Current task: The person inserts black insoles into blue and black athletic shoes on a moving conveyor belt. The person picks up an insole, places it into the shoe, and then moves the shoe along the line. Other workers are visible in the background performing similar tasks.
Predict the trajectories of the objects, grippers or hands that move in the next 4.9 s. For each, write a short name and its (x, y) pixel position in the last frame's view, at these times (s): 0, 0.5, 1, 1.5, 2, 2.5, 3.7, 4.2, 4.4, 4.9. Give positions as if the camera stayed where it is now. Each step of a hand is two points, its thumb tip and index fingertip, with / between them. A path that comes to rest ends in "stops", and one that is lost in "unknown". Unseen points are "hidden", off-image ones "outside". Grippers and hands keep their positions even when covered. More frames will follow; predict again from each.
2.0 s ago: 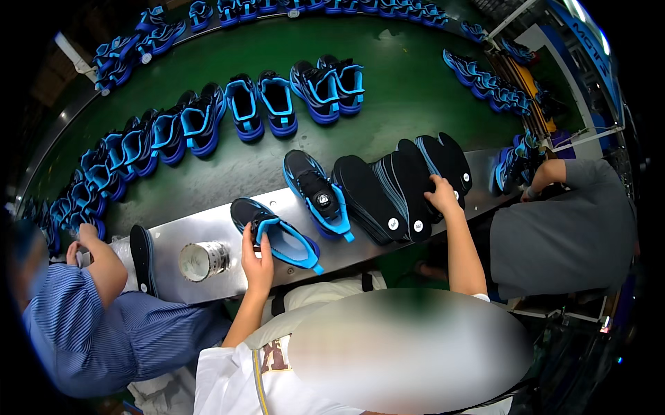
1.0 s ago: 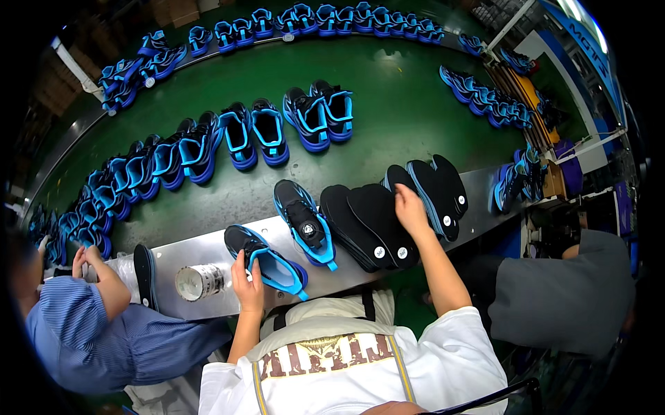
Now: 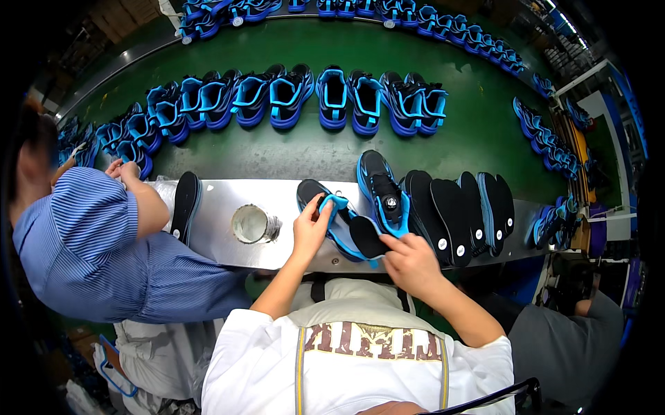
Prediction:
black insole with blue underside: (365, 234) (339, 220) (347, 222) (349, 225) hidden hidden (340, 235) (344, 229) stops
left hand: (328, 205)/(323, 197) (328, 203)/(325, 196) (332, 205)/(328, 197) (328, 206)/(327, 199) (332, 207)/(329, 198) (350, 225)/(346, 205) (322, 219)/(313, 208) (302, 205)/(302, 206) (314, 221)/(326, 216) (353, 265)/(342, 256)
right hand: (390, 260)/(393, 258) (337, 235)/(340, 230) (349, 242)/(349, 239) (351, 246)/(351, 241) (351, 249)/(350, 246) (333, 230)/(334, 224) (349, 267)/(347, 252) (442, 221)/(444, 207) (495, 219)/(504, 211) (502, 216)/(512, 209)

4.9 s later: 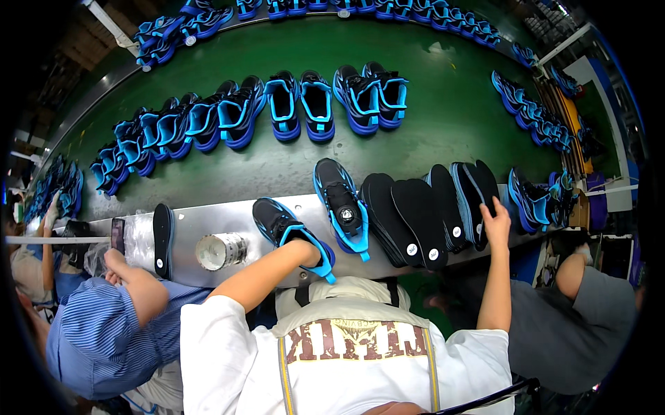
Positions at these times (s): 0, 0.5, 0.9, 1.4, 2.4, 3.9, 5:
black insole with blue underside: (471, 202) (402, 223) (400, 246) (352, 221) (347, 222) hidden (347, 225)
left hand: (323, 275)/(314, 266) (351, 231)/(352, 197) (336, 181)/(329, 166) (335, 196)/(332, 186) (340, 202)/(339, 203) (349, 226)/(360, 206) (333, 220)/(329, 212)
right hand: (483, 208)/(495, 199) (411, 237)/(411, 230) (404, 252)/(402, 253) (357, 237)/(358, 237) (352, 233)/(353, 230) (330, 210)/(327, 201) (357, 264)/(357, 253)

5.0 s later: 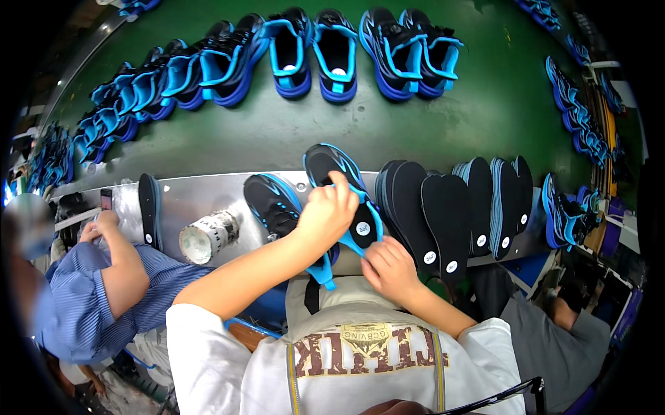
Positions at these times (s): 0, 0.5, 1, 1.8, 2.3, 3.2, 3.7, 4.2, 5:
blue and black athletic shoe: (283, 218) (291, 222) (421, 70) (461, 65) stops
blue and black athletic shoe: (344, 197) (348, 191) (477, 76) (489, 80) stops
blue and black athletic shoe: hidden outside outside outside outside outside outside outside (282, 234)
blue and black athletic shoe: hidden outside outside outside outside outside outside outside (342, 206)
left hand: (342, 208)/(339, 199) (197, 215)/(191, 225) (210, 222)/(203, 207) (314, 196)/(336, 178) (321, 202)/(343, 184) (324, 210)/(347, 196) (325, 196)/(349, 186) (330, 201)/(349, 184) (299, 257)/(265, 241)
right hand: (365, 262)/(366, 251) (320, 241)/(338, 229) (472, 128)/(476, 118) (493, 39)/(499, 48) outside outside outside outside (346, 285)/(344, 263)

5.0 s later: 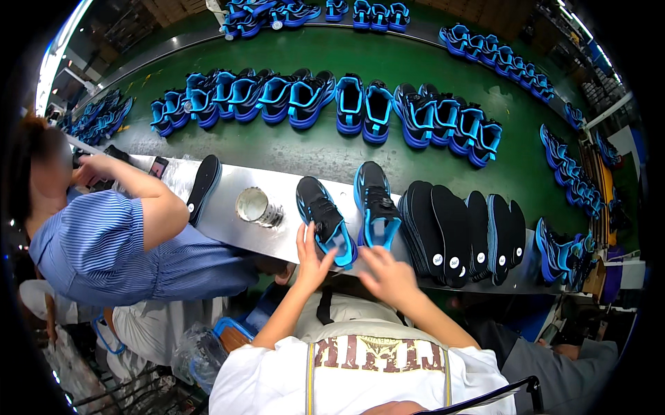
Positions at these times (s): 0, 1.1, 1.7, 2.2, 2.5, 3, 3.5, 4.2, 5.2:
black insole with blue underside: (423, 228) (431, 225) (342, 239) (334, 231) (336, 233) (338, 230) hidden hidden (345, 226)
left hand: (332, 247)/(310, 223) (319, 208)/(317, 217) (323, 212)/(319, 221) (324, 213)/(317, 224) (323, 212)/(320, 221) (329, 214)/(323, 224) (328, 215)/(327, 218) (343, 228)/(336, 214) (337, 215)/(332, 203)
right hand: (368, 273)/(370, 251) (422, 246)/(439, 238) (366, 272)/(370, 270) (334, 238)/(337, 234) (336, 255)/(345, 246) (339, 246)/(341, 243) (341, 248)/(342, 242) (331, 244)/(327, 230) (342, 248)/(343, 240)

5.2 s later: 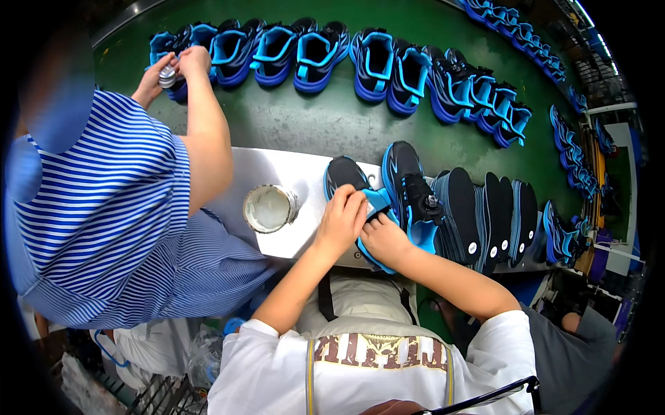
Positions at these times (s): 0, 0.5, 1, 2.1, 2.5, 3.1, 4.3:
black insole with blue underside: (374, 219) (374, 231) (371, 238) (376, 232) stops
black insole with blue underside: hidden hidden hidden (465, 268) (422, 214) (422, 212) (409, 210)
left hand: (367, 209)/(362, 196) (366, 228)/(363, 214) (350, 202)/(348, 200) (421, 175)/(400, 174) (418, 174)/(399, 176) (414, 178)/(393, 181) (412, 185)/(397, 181)
right hand: (369, 242)/(368, 232) (391, 282)/(393, 274) (361, 272)/(370, 250) (461, 264)/(456, 264) (416, 224)/(416, 225) (405, 225)/(416, 219) (402, 225)/(402, 222)

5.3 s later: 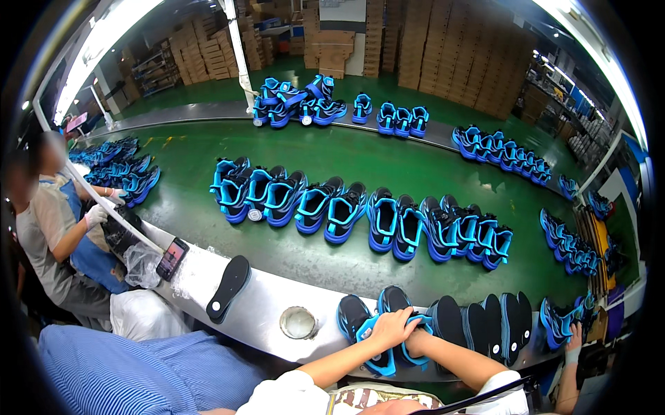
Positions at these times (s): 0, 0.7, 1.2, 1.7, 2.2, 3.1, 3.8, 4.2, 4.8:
blue and black athletic shoe: (363, 332) (363, 332) (363, 332) (363, 332) (363, 332) (367, 328) (547, 260) (506, 241) (511, 239)
blue and black athletic shoe: (402, 322) (401, 323) (404, 321) (408, 322) (419, 312) (405, 326) (566, 265) (517, 253) (523, 252)
black insole with blue underside: (377, 347) (377, 347) (377, 347) (377, 347) (377, 347) (377, 344) (476, 274) (507, 244) (512, 241)
black insole with blue underside: hidden hidden (412, 331) (420, 338) (427, 329) (413, 344) (492, 285) (516, 259) (524, 253)
left hand: (417, 320)/(410, 310) (413, 328)/(409, 315) (405, 328)/(406, 310) (403, 339)/(406, 330) (310, 302)/(310, 303) (302, 316)/(301, 301) (314, 312)/(306, 299) (420, 326)/(419, 308) (438, 329)/(444, 312)
right hand: (410, 348)/(403, 335) (396, 344)/(393, 337) (404, 352)/(404, 346) (413, 380)/(419, 376) (420, 363)/(421, 353) (379, 370)/(388, 359) (552, 276)/(559, 277) (497, 259)/(501, 258) (502, 261)/(510, 250)

